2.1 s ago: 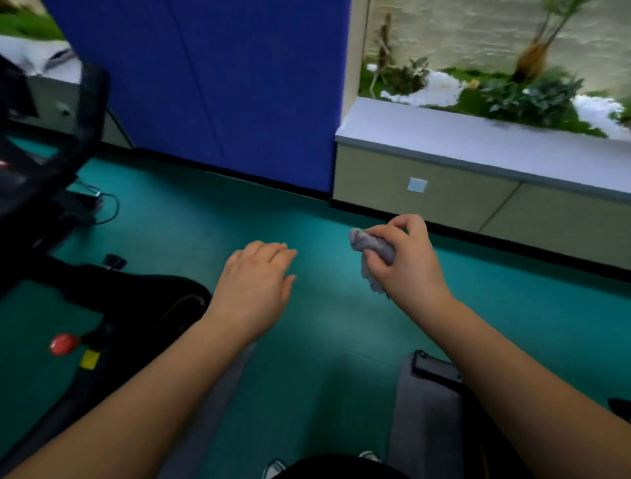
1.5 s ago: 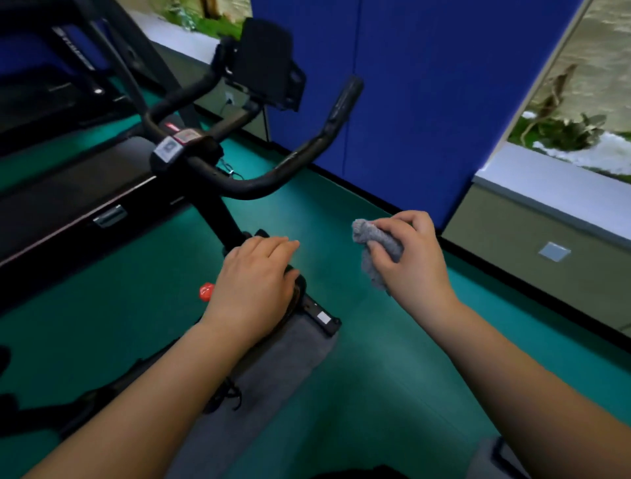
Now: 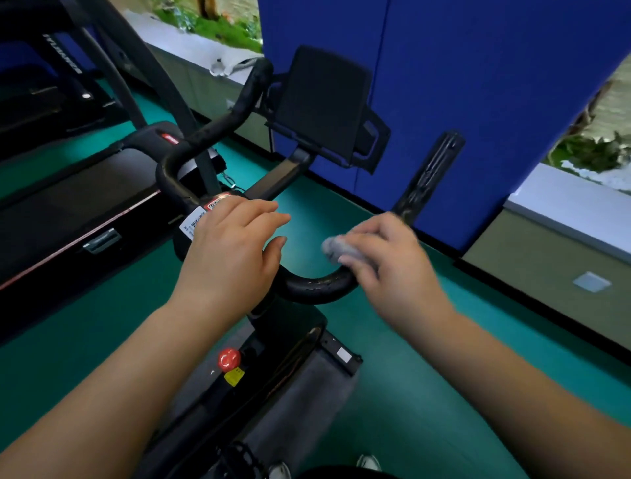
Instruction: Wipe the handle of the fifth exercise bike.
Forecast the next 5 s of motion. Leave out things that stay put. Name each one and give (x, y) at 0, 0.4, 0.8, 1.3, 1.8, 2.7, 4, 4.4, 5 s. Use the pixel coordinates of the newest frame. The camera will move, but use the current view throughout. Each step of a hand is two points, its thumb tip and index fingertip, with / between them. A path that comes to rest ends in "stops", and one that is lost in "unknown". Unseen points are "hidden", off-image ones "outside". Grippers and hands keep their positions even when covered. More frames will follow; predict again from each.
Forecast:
gray cleaning cloth: (345, 250) (346, 255) (326, 270) (313, 278) (277, 280) (236, 259) (336, 259) (379, 204) (423, 154)
left hand: (277, 236)/(280, 217) (262, 249)/(273, 236) (241, 251)/(248, 224) (235, 256)/(240, 228) (208, 257)/(222, 235) (198, 241)/(215, 222) (246, 224)/(266, 222) (314, 230)/(328, 225) (383, 215)/(391, 197)
right hand: (343, 254)/(340, 240) (342, 262)/(342, 241) (323, 280)/(324, 253) (291, 287)/(305, 259) (272, 280)/(273, 264) (237, 267)/(236, 257) (339, 263)/(336, 261) (383, 208)/(381, 205) (430, 151)/(428, 154)

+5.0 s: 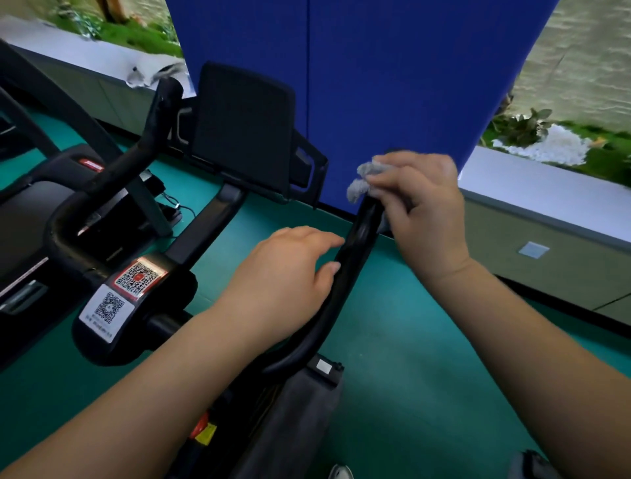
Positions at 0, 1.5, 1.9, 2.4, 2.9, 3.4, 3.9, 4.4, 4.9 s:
gray cleaning cloth: (368, 182) (378, 189) (400, 147) (406, 185) (381, 229) (374, 240) (341, 321) (312, 376) (280, 405)
left hand: (335, 260)/(341, 233) (346, 273)/(345, 240) (348, 272)/(346, 237) (347, 271)/(346, 238) (343, 272)/(346, 239) (340, 278)/(343, 239) (322, 303)/(331, 262) (273, 347)/(289, 314) (199, 352)/(210, 328)
right hand: (375, 179)/(374, 181) (379, 192)/(374, 190) (400, 132)/(394, 134) (423, 151)/(394, 160) (392, 186)/(375, 186) (382, 195)/(369, 195) (348, 271)/(326, 289) (335, 307)/(301, 333) (313, 339)/(279, 364)

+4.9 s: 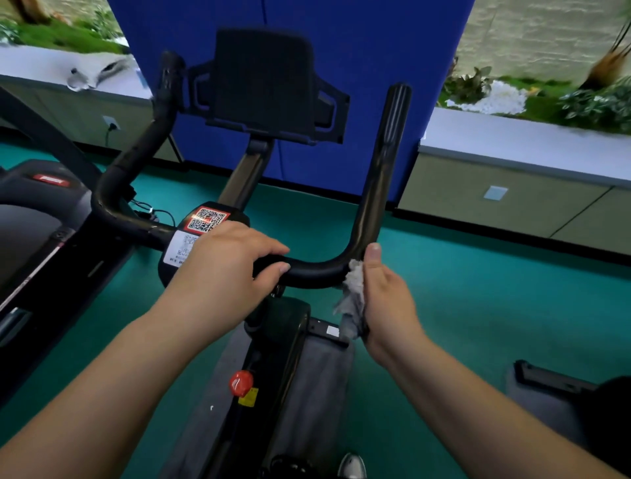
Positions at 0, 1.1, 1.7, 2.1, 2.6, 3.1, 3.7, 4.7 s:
gray cleaning cloth: (353, 299) (305, 316) (326, 313) (326, 224) (272, 243) (287, 253) (370, 171) (395, 249)
left hand: (285, 264)/(285, 248) (246, 263)/(255, 247) (230, 259)/(241, 243) (229, 258)/(242, 243) (201, 240)/(221, 227) (244, 251)/(254, 238) (258, 234)/(265, 226) (319, 241)/(331, 230)
right hand: (371, 240)/(342, 272) (300, 277)/(299, 285) (331, 276)/(324, 281) (304, 235)/(324, 197) (240, 236)/(277, 238) (258, 259)/(284, 253) (352, 183)/(364, 173) (378, 252)/(378, 247)

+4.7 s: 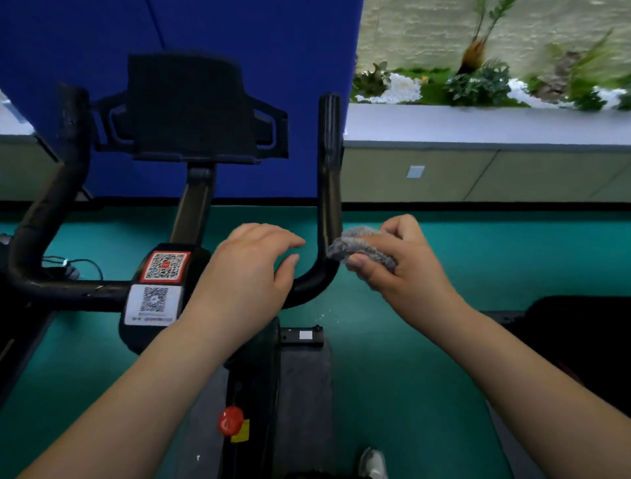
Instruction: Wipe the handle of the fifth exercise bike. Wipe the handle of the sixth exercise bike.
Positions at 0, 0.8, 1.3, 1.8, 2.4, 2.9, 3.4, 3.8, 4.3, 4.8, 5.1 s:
gray cleaning cloth: (362, 248) (502, 229) (448, 172) (398, 115) (314, 91) (221, 105) (137, 120) (73, 161) (15, 209) outside outside
left hand: (290, 258)/(297, 243) (449, 270)/(436, 242) (412, 199)/(399, 185) (371, 142)/(357, 133) (306, 123)/(290, 120) (230, 137)/(211, 138) (166, 144)/(146, 151) (120, 178)/(99, 191) (96, 218)/(83, 235) (91, 186)/(95, 196) (107, 118)/(98, 117)
right hand: (348, 255)/(345, 249) (497, 230)/(491, 220) (443, 173)/(439, 172) (395, 116)/(391, 119) (313, 91)/(307, 94) (222, 106)/(215, 109) (141, 119)/(135, 131) (80, 160)/(72, 171) (28, 207)/(21, 219) (6, 191)/outside outside/(2, 65)

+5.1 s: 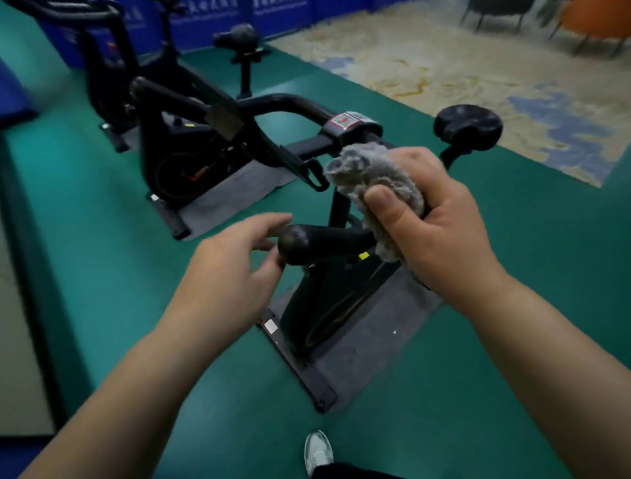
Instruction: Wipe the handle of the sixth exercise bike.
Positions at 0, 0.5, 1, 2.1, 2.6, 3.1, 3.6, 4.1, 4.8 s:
gray cleaning cloth: (376, 188) (345, 225) (352, 226) (366, 223) (383, 215) (402, 204) (425, 191) (432, 166) (418, 164)
left hand: (284, 247)/(298, 218) (276, 244)/(300, 233) (305, 263)/(307, 237) (336, 244)/(282, 203) (358, 244)/(329, 229) (363, 253)/(341, 229) (391, 243)/(368, 226) (410, 203)/(389, 200) (426, 171)/(405, 187)
right hand: (366, 187)/(363, 165) (337, 241)/(316, 207) (341, 243)/(318, 220) (365, 241)/(336, 225) (385, 224)/(347, 213) (403, 213)/(368, 201) (426, 196)/(397, 194) (430, 163)/(413, 170) (420, 164)/(407, 162)

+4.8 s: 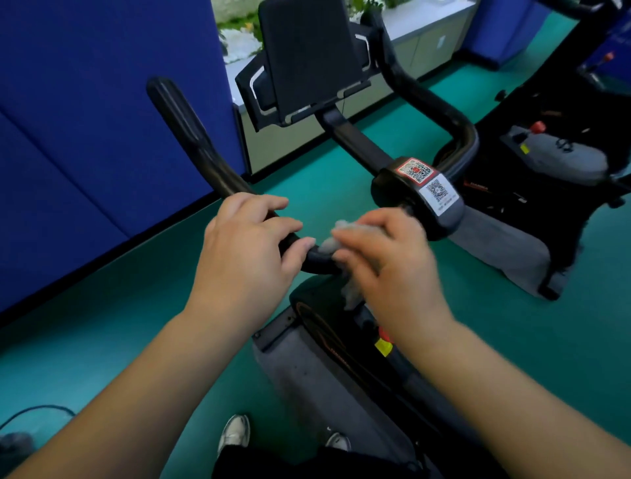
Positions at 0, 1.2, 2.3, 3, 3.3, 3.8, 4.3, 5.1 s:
gray cleaning cloth: (348, 249) (361, 225) (316, 248) (241, 181) (215, 156) (187, 119) (156, 149) (121, 181)
left hand: (310, 235)/(297, 223) (296, 239)/(299, 220) (227, 207)/(240, 187) (171, 143)/(171, 98) (153, 117)/(143, 71) (132, 94)/(147, 69) (151, 125)/(163, 122) (88, 167)/(112, 134)
right hand: (344, 247)/(341, 228) (355, 229)/(350, 214) (298, 234)/(313, 212) (225, 161)/(239, 143) (200, 128)/(212, 112) (179, 106)/(172, 92) (136, 166)/(135, 80) (130, 194)/(151, 167)

